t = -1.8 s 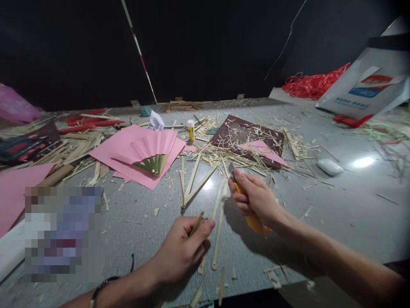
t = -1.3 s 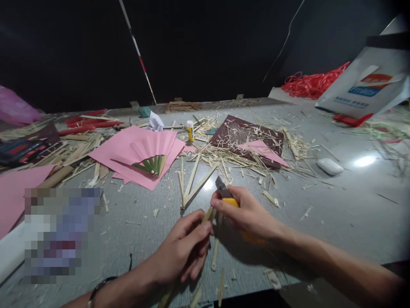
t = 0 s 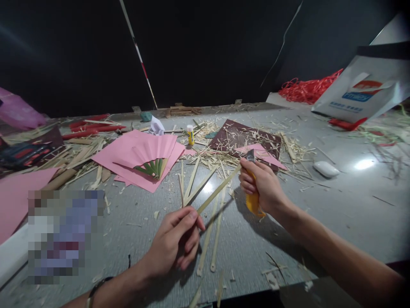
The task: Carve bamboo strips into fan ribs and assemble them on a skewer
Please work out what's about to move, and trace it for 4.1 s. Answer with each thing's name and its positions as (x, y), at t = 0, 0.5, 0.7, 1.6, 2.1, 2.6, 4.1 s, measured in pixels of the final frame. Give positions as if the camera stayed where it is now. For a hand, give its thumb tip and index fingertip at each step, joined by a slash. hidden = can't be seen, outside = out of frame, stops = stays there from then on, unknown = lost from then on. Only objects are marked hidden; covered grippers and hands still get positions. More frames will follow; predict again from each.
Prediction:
yellow utility knife: (252, 186) (255, 182) (263, 174) (244, 175) (258, 187) stops
flat bamboo fan rib: (214, 194) (215, 195) (214, 200) (206, 212) (217, 198) (224, 182) (236, 179)
skewer with threaded bamboo ribs: (190, 187) (190, 187) (190, 187) (190, 187) (190, 187) (193, 183) (202, 213)
left hand: (198, 212)/(203, 231) (199, 212)/(203, 229) (195, 222)/(199, 241) (193, 216)/(194, 231) (197, 208)/(187, 197) (191, 194)/(190, 195) (203, 214)/(199, 219)
right hand: (238, 160)/(250, 171) (238, 162)/(246, 171) (238, 166)/(245, 172) (229, 201)/(225, 206) (231, 208)/(236, 213) (222, 196)/(227, 193) (216, 194)/(221, 190)

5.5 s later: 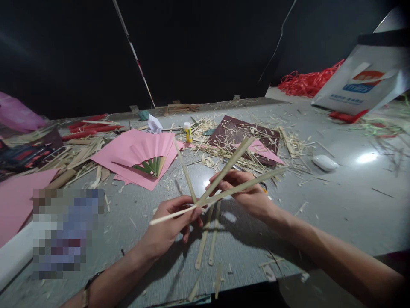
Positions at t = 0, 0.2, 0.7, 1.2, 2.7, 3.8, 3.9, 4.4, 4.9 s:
flat bamboo fan rib: (240, 187) (238, 182) (218, 154) (209, 149) (193, 158) (194, 167) (196, 168) (213, 169) (214, 164)
skewer with threaded bamboo ribs: (195, 205) (194, 200) (183, 189) (175, 185) (175, 193) (181, 199) stops
flat bamboo fan rib: (206, 231) (206, 231) (206, 232) (220, 192) (229, 192) (229, 188) stops
left hand: (205, 208)/(205, 212) (201, 204)/(203, 209) (189, 192)/(186, 203) (183, 186)/(184, 194) (179, 195)/(182, 196) (183, 198)/(188, 204) (183, 198)/(189, 205) (184, 200)/(191, 205) (183, 200)/(188, 199)
right hand: (216, 184)/(211, 182) (213, 188)/(207, 184) (206, 238)/(204, 239) (215, 190)/(213, 188) (213, 194)/(211, 197) stops

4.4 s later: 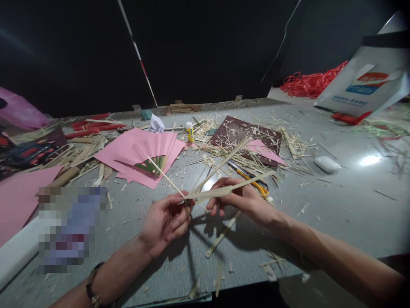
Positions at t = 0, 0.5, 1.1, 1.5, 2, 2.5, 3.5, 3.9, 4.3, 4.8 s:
flat bamboo fan rib: (215, 169) (216, 163) (223, 167) (216, 165) (198, 169) (208, 168) (206, 173) (209, 175) (203, 172) (204, 173)
skewer with threaded bamboo ribs: (185, 197) (185, 199) (187, 198) (190, 198) (194, 193) (193, 194) (194, 198) (200, 200) stops
left hand: (186, 198)/(192, 204) (185, 199)/(190, 198) (186, 199)/(190, 199) (189, 200)/(190, 198) (195, 195)/(193, 198) (197, 199)/(197, 202) (199, 202)/(201, 214) (202, 202)/(203, 209) (201, 203)/(193, 210) (203, 204)/(198, 206)
right hand: (216, 191)/(213, 196) (216, 193)/(212, 196) (215, 193)/(211, 198) (215, 192)/(212, 195) (217, 190)/(213, 194) (217, 191)/(213, 196) (216, 194)/(211, 197) (210, 204)/(203, 203) stops

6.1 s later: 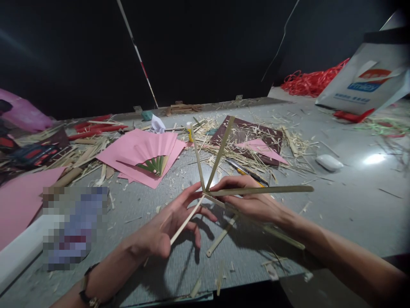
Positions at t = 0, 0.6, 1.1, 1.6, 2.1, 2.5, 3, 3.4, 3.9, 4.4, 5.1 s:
flat bamboo fan rib: (220, 153) (212, 153) (195, 145) (200, 144) (215, 140) (272, 202) (281, 218) (279, 226) (278, 224) (280, 224) (286, 234)
skewer with threaded bamboo ribs: (205, 192) (203, 192) (197, 182) (207, 194) (213, 202) (216, 204) (219, 207) (216, 204) (219, 200) (220, 202) (222, 206)
flat bamboo fan rib: (225, 231) (225, 231) (225, 232) (224, 185) hidden hidden hidden hidden hidden hidden hidden
left hand: (172, 259)/(207, 184) (145, 197)/(205, 183) (122, 196)/(192, 173) (194, 208)/(197, 174) (189, 250)/(205, 198) outside/(224, 216) outside/(224, 219) (213, 268)/(214, 203) (220, 300)/(222, 207) (217, 302)/(223, 209) (209, 288)/(225, 214)
right hand: (217, 196)/(211, 195) (217, 197)/(212, 189) (219, 242)/(217, 234) (223, 189)/(217, 187) (223, 199)/(209, 194) (237, 197)/(225, 193) (234, 195)/(220, 194) (234, 198)/(217, 192) (234, 195)/(219, 192) (233, 197)/(219, 195) (231, 202)/(226, 208)

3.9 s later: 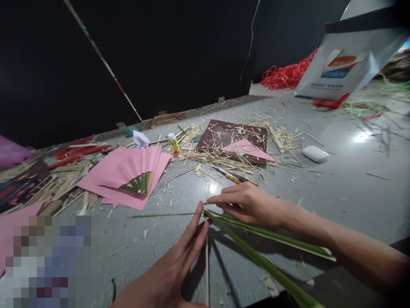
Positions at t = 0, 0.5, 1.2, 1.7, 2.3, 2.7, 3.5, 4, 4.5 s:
flat bamboo fan rib: (269, 234) (270, 234) (279, 244) (281, 244) (282, 246) (280, 240) hidden hidden hidden
skewer with threaded bamboo ribs: (207, 216) (208, 217) (211, 221) (212, 222) (210, 224) (209, 221) (208, 221) (199, 240) (159, 240)
left hand: outside/(209, 225) outside/(210, 226) outside/(213, 232) outside/(216, 232) outside/(219, 235) outside/(220, 240) (218, 301)/(213, 229) (197, 242)/(201, 240) (157, 237)/(160, 240)
right hand: (220, 207)/(206, 206) (220, 210)/(207, 209) (218, 217)/(215, 223) (219, 218)/(221, 227) (224, 223)/(212, 229) (226, 235)/(212, 232) (224, 228)/(212, 221) (217, 250)/(201, 242) (180, 245)/(168, 238)

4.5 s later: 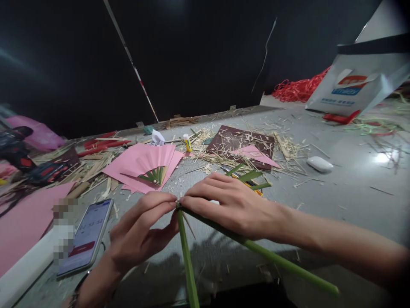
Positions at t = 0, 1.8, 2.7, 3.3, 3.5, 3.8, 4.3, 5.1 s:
skewer with threaded bamboo ribs: (180, 208) (177, 208) (178, 217) (180, 195) (173, 195) (176, 202) (174, 203) (167, 186)
left hand: (176, 209)/(182, 207) (175, 214)/(175, 209) (178, 219)/(181, 217) (182, 205)/(176, 189) (169, 204)/(170, 194) (172, 208)/(172, 200) (174, 212)/(178, 203) (172, 187)/(166, 187)
right hand: (198, 210)/(185, 209) (195, 212)/(183, 208) (195, 215)/(183, 215) (194, 194)/(189, 195) (187, 196)/(178, 193) (188, 202)/(176, 197) (188, 204)/(175, 200) (221, 163)/(227, 165)

